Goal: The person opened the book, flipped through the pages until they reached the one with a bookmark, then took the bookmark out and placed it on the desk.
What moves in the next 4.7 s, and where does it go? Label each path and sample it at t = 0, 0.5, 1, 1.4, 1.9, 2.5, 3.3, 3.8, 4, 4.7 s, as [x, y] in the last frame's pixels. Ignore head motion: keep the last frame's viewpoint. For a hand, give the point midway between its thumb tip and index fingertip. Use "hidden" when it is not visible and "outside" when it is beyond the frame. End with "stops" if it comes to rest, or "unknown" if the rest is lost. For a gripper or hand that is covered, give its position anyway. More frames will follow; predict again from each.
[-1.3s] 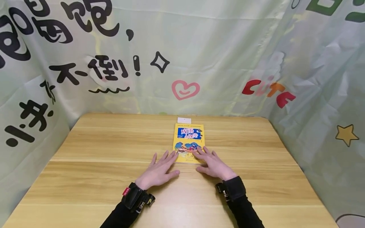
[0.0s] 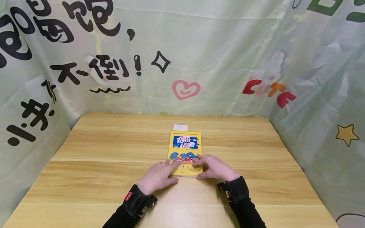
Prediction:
yellow paperback book: [185, 153] [185, 153] [184, 152] [183, 150] [182, 154] [172, 152] stops
left hand: [183, 171] [183, 171] [186, 170] [185, 162] [174, 150] [168, 162] [180, 170] stops
right hand: [197, 172] [198, 172] [193, 165] [193, 160] [189, 160] [191, 173] [194, 175] [197, 175] [196, 173] unknown

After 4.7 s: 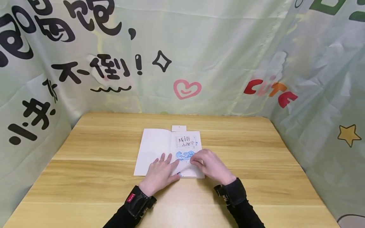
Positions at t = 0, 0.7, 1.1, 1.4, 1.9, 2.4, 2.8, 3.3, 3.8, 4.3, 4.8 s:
left hand: [182, 169] [182, 168] [181, 167] [180, 167] [180, 166] [179, 165] [177, 159] [166, 149] [173, 162] [181, 170] [183, 170]

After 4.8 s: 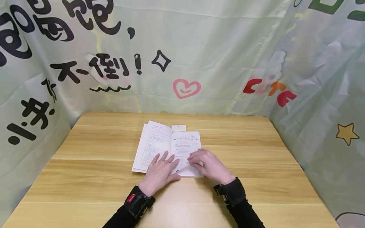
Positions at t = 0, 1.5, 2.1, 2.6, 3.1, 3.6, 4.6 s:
left hand: [182, 169] [168, 149] [169, 155] [174, 163] [179, 167] unknown
right hand: [193, 166] [187, 172] [190, 173] stops

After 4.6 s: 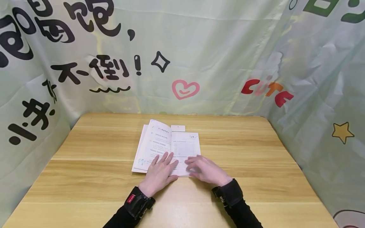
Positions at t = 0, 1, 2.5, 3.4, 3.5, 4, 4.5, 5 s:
left hand: [180, 170] [172, 150] [179, 170] [178, 167] [178, 165] [177, 159] [175, 155] [169, 150]
right hand: [191, 174] [188, 161] [192, 174] [190, 166] [190, 163] [190, 153] [188, 162] [188, 170]

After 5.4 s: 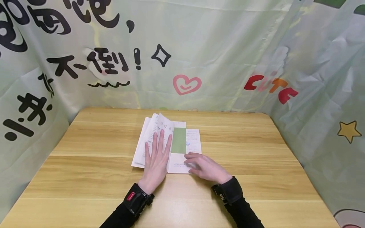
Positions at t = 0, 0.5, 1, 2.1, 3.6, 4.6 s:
left hand: [168, 149] [169, 151] [173, 159] [179, 167] [176, 163] [176, 162]

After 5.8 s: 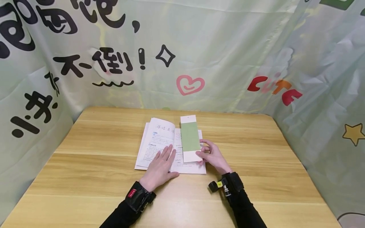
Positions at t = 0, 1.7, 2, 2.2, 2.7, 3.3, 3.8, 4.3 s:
green and white bookmark: [190, 137] [207, 132] [211, 134] [211, 136] stops
right hand: [200, 147] [218, 142] [222, 145] stops

